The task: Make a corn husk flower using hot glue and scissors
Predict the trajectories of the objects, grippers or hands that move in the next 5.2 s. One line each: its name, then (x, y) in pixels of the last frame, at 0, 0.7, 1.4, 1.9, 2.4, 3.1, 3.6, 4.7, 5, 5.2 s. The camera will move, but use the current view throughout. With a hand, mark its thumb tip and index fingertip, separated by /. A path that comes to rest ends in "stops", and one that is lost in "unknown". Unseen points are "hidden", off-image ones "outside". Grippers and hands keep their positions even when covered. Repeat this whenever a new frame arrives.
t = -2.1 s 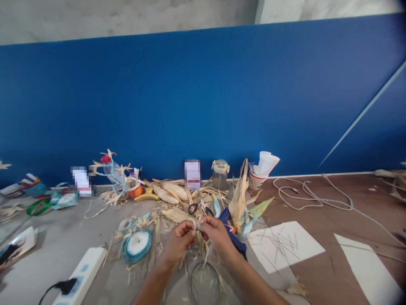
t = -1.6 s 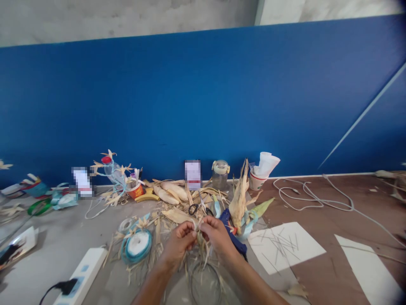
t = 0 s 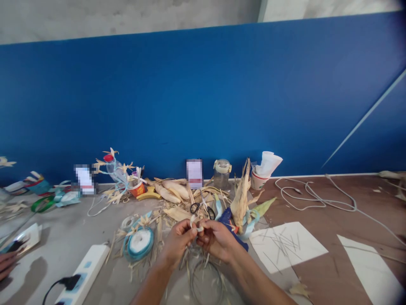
right hand: (201, 226)/(202, 228) (196, 224)/(197, 222) (200, 230)/(194, 233) (200, 223)/(201, 223) (197, 223)/(199, 225) (199, 220)/(201, 225) (199, 221)/(203, 228) (195, 226)/(198, 225) (199, 221)/(202, 226) (201, 218)/(204, 224)

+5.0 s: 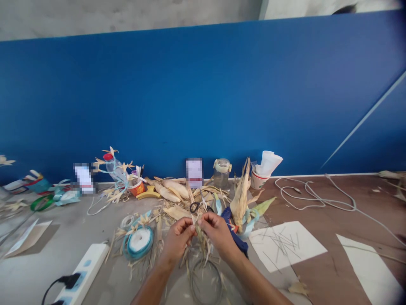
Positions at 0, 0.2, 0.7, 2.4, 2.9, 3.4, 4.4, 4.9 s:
small corn husk flower: (195, 221) (195, 219) (197, 224) (200, 232) (202, 233) (199, 227) (192, 219) (190, 219)
blue hot glue gun: (232, 230) (232, 230) (232, 230) (232, 230) (232, 230) (232, 230) (225, 224) (232, 226)
left hand: (198, 224)/(195, 227) (196, 223)/(195, 226) (199, 229)/(194, 235) (199, 237)/(195, 240) (198, 239)/(195, 244) (196, 233)/(191, 238) (192, 225)/(187, 228) (190, 225)/(186, 227)

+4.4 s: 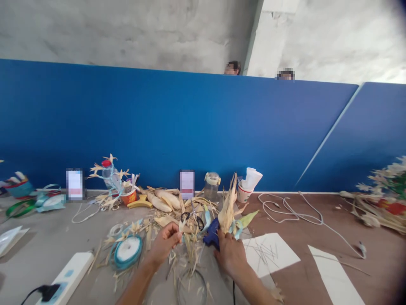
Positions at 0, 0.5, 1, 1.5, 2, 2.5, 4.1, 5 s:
blue hot glue gun: (213, 235) (218, 235) (210, 237) (201, 240) (202, 241) (204, 242) (213, 239) (212, 231)

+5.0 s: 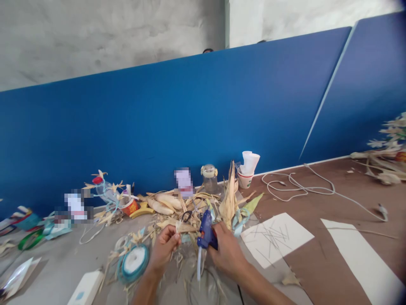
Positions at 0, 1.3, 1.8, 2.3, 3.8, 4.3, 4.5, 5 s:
small corn husk flower: (180, 228) (186, 231) (186, 233) (187, 233) (196, 238) (195, 236) (194, 235) (197, 242)
blue hot glue gun: (207, 231) (208, 221) stops
left hand: (179, 232)/(177, 237) (186, 238)/(186, 241) (185, 236)/(185, 241) (185, 235)/(186, 241) (191, 243)/(193, 250) (190, 243)/(192, 248) (190, 242)/(192, 248) (191, 245)/(196, 248)
right hand: (211, 244)/(210, 236) (193, 246)/(184, 237) (190, 250)/(181, 235) (191, 240)/(190, 229) (196, 233)/(196, 237) (203, 215)/(198, 233) (196, 227)/(198, 233) (193, 238)/(196, 240)

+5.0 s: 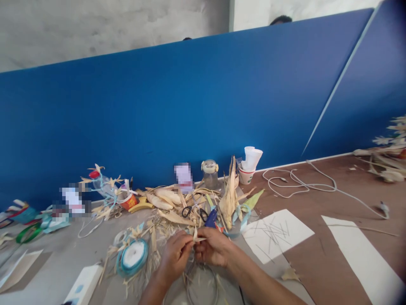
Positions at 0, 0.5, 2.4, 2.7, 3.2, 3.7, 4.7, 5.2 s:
small corn husk flower: (197, 237) (195, 236) (194, 233) (195, 235) (192, 230) (182, 221) stops
left hand: (190, 240)/(195, 244) (189, 239)/(194, 244) (189, 238)/(192, 239) (190, 238)/(193, 242) (187, 235)/(189, 238) (180, 227)/(181, 230) stops

